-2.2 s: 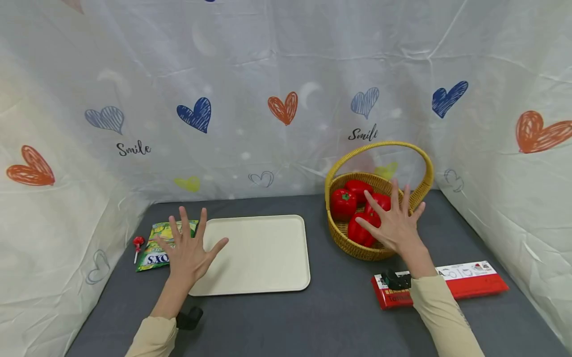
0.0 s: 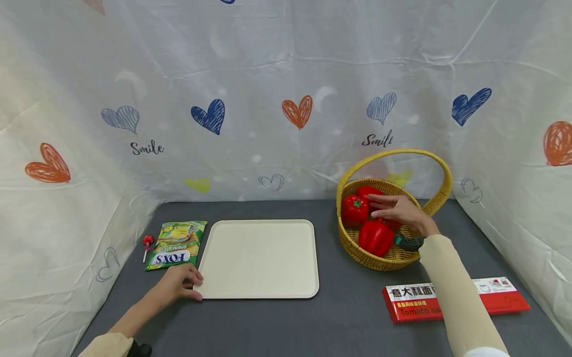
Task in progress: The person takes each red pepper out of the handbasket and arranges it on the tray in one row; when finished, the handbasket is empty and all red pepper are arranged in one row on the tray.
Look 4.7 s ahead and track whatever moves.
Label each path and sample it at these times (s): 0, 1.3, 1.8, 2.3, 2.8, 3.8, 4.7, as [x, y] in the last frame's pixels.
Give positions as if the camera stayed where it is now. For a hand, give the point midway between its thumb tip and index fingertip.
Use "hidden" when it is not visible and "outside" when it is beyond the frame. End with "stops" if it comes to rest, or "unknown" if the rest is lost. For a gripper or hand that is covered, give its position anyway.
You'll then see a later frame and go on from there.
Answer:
red bell pepper: [355, 209] [354, 212] [354, 213] [357, 210] [360, 209] [313, 224] [265, 223]
right hand: [369, 205] [358, 207] [358, 207] [362, 204] [365, 205] [318, 219] [268, 219]

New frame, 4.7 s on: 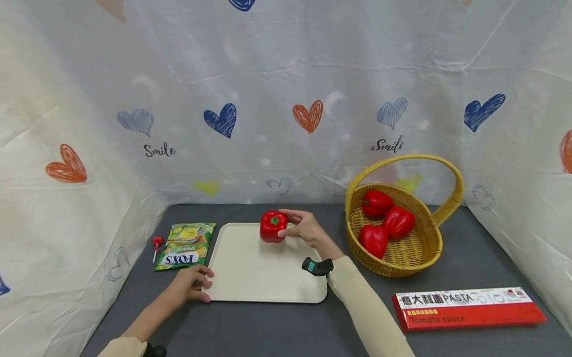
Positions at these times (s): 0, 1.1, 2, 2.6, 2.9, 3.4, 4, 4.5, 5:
red bell pepper: [273, 226] [233, 224] stops
right hand: [277, 222] [233, 218] [234, 216] [259, 218] [289, 224] [351, 225] [388, 230] [377, 235] [372, 230]

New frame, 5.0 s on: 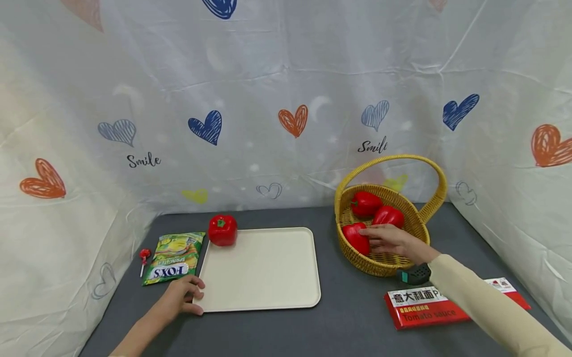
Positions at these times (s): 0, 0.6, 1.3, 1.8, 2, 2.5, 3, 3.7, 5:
red bell pepper: [357, 238] [359, 236] [365, 238] [369, 232] [364, 234] [332, 237] [297, 237] [270, 232] [250, 228]
right hand: [362, 230] [363, 230] [368, 233] [372, 225] [368, 225] [334, 228] [298, 230] [270, 225] [249, 223]

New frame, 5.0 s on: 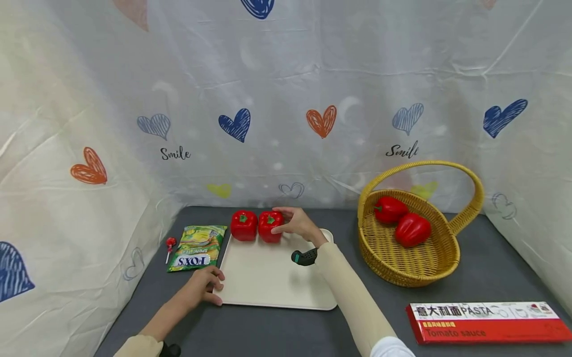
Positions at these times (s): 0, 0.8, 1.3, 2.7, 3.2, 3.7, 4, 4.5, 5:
right hand: [270, 220] [267, 221] [268, 220] [417, 222] [431, 220] [424, 226] [420, 223] [409, 226] [406, 233]

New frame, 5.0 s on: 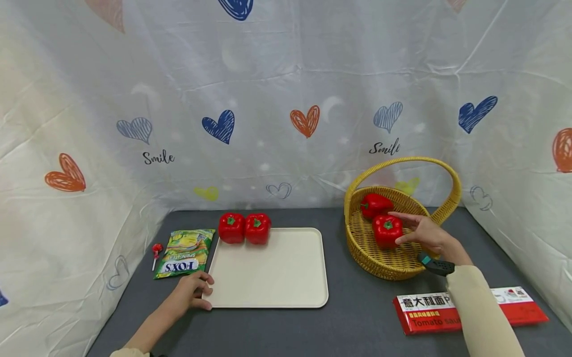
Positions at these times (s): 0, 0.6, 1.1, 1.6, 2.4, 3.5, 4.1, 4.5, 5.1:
red bell pepper: [387, 231] [384, 232] [380, 230] [369, 231] [316, 236] [286, 230] stops
right hand: [391, 228] [388, 228] [386, 226] [374, 227] [318, 230] [287, 226] [284, 225] [285, 224] [303, 221]

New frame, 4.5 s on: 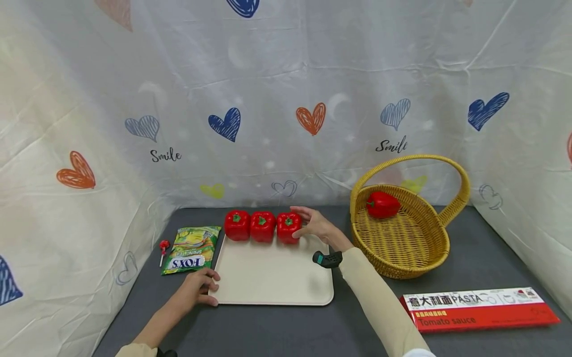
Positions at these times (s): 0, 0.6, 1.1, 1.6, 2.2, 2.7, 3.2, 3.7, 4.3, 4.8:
right hand: [290, 222] [308, 219] [368, 216] [389, 202] [378, 200] [373, 203] [376, 206] [387, 207] [386, 206] [390, 210]

